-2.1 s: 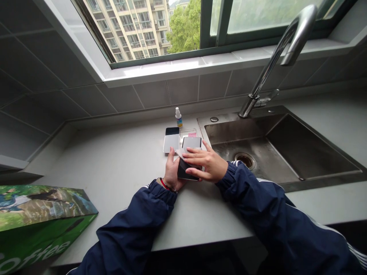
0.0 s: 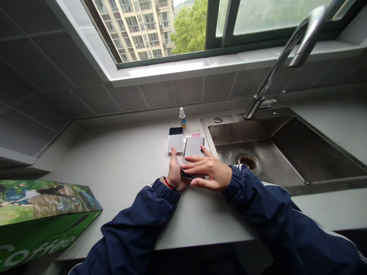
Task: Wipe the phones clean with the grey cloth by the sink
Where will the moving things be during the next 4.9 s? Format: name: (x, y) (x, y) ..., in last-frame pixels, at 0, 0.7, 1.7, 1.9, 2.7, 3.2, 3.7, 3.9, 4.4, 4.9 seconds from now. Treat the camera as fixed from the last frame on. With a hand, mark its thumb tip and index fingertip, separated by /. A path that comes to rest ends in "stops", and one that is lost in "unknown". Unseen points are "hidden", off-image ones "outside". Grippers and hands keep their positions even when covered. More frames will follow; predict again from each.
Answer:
white smartphone with oval camera module: (193, 157) (194, 158) (195, 155) (193, 154) (186, 155) (191, 153) (189, 154) (184, 152) stops
grey cloth: (188, 164) (200, 143) (192, 148) (188, 154) (183, 166) (187, 156) (184, 165) (182, 163) (186, 157) (181, 161)
left hand: (174, 147)/(197, 146) (175, 148)/(203, 150) (176, 149)/(199, 145) (174, 149)/(199, 145) (166, 147)/(191, 145) (171, 148)/(196, 145) (169, 148)/(201, 152) (165, 147)/(188, 143) stops
right hand: (190, 184)/(183, 176) (199, 154)/(194, 140) (188, 173)/(186, 146) (186, 179)/(181, 152) (185, 192)/(176, 172) (185, 177)/(180, 157) (184, 191)/(175, 169) (184, 193)/(175, 170) (192, 172)/(185, 167) (190, 180)/(184, 174)

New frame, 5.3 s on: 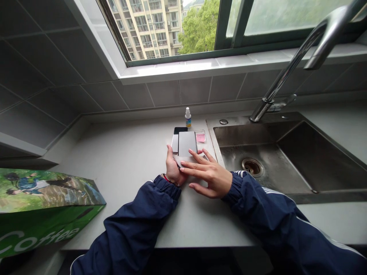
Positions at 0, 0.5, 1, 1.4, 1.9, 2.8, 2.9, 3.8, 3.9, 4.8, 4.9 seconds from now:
white smartphone with oval camera module: (188, 151) (190, 151) (196, 153) (197, 156) (194, 154) (190, 151) (192, 151) (196, 153) (195, 153) (196, 156) (196, 156)
grey cloth: (185, 163) (184, 166) (194, 153) (206, 146) (200, 154) (187, 166) (193, 160) (194, 154) (190, 158) (205, 146) (205, 146)
left hand: (169, 145)/(194, 142) (170, 146)/(197, 145) (177, 146)/(199, 144) (187, 149)/(209, 156) unknown
right hand: (192, 185)/(181, 170) (190, 183)/(181, 170) (194, 168)/(191, 149) (203, 153)/(208, 132) (196, 166)/(198, 140) (193, 177)/(185, 167) (195, 168)/(189, 155) (195, 168)/(192, 148) (193, 174)/(188, 153) (204, 154)/(205, 134) (206, 152)/(204, 134)

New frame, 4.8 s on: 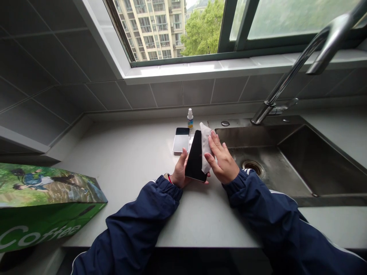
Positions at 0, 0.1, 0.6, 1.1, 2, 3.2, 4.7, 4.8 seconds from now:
white smartphone with oval camera module: (198, 157) (198, 157) (199, 154) (202, 155) (202, 156) (204, 162) (188, 153) (189, 153)
grey cloth: (207, 147) (207, 147) (203, 149) (206, 154) (213, 151) (208, 142) (188, 164) (188, 163)
right hand: (205, 155)/(207, 135) (208, 153)/(206, 136) (203, 159)/(202, 139) (205, 154)/(201, 140) (207, 151)/(207, 148) (207, 154)/(207, 135) (189, 191)/(181, 171) (188, 193)/(181, 171)

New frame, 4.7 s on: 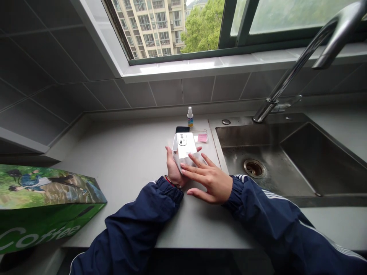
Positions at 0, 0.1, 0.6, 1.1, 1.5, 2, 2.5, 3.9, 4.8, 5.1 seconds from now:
white smartphone with oval camera module: (188, 153) (189, 153) (198, 154) (194, 154) (191, 153) (189, 152) (196, 154) (195, 154) (202, 160) (197, 158)
grey cloth: (188, 163) (188, 163) (194, 157) (190, 159) (187, 165) (188, 161) (200, 140) (201, 140) (205, 140) (199, 148)
left hand: (168, 146)/(193, 142) (168, 146)/(193, 142) (176, 148)/(201, 144) (174, 147)/(201, 143) (170, 146)/(199, 144) (168, 145)/(194, 141) (177, 145)/(202, 143) (178, 144)/(202, 144) (191, 150)/(207, 149) (187, 147)/(205, 144)
right hand: (189, 192)/(181, 171) (188, 194)/(180, 171) (190, 179)/(185, 158) (191, 180)/(183, 163) (191, 187)/(181, 173) (197, 174)/(190, 170) (204, 158)/(200, 145) (204, 157)/(200, 143) (201, 162)/(201, 139) (197, 169)/(192, 149)

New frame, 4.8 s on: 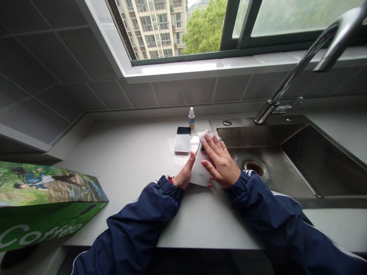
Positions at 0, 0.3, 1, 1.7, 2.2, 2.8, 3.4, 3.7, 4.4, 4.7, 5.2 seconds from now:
grey cloth: (206, 140) (201, 148) (200, 145) (205, 144) (202, 146) (205, 142) (206, 138) (199, 145) (210, 139) (217, 140) (217, 141)
left hand: (193, 150)/(209, 149) (189, 147)/(206, 144) (189, 148)/(208, 146) (191, 149)/(208, 146) (191, 149)/(206, 145) (192, 149)/(204, 144) (191, 149)/(207, 146) (189, 148)/(205, 145) (187, 148)/(213, 152) (185, 147)/(213, 149) (182, 146)/(214, 150)
right hand: (202, 162)/(203, 139) (198, 169)/(194, 149) (204, 161)/(197, 147) (203, 161)/(199, 145) (202, 164)/(198, 147) (202, 162)/(200, 143) (202, 161)/(202, 140) (201, 164)/(196, 148) (213, 151)/(208, 137) (218, 149)/(212, 136) (219, 149)/(213, 136)

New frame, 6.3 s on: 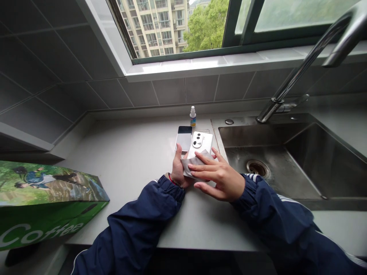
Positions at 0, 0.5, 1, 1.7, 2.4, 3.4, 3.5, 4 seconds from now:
white smartphone with oval camera module: (198, 156) (197, 154) (201, 157) (200, 157) (200, 158) (205, 164) (205, 164) (202, 161)
grey cloth: (196, 160) (195, 159) (209, 138) (204, 143) (205, 142) (208, 140) (208, 139) (205, 144)
left hand: (179, 144)/(207, 144) (178, 144)/(207, 145) (189, 148)/(205, 143) (182, 145)/(209, 148) (181, 146)/(209, 149) (190, 149)/(214, 151) (191, 149)/(214, 151) (190, 148)/(211, 148)
right hand: (198, 184)/(190, 176) (195, 189)/(186, 168) (202, 162)/(205, 139) (211, 156)/(204, 149) (211, 156)/(205, 145) (216, 154)/(209, 136) (216, 155)/(208, 137) (208, 164)/(197, 149)

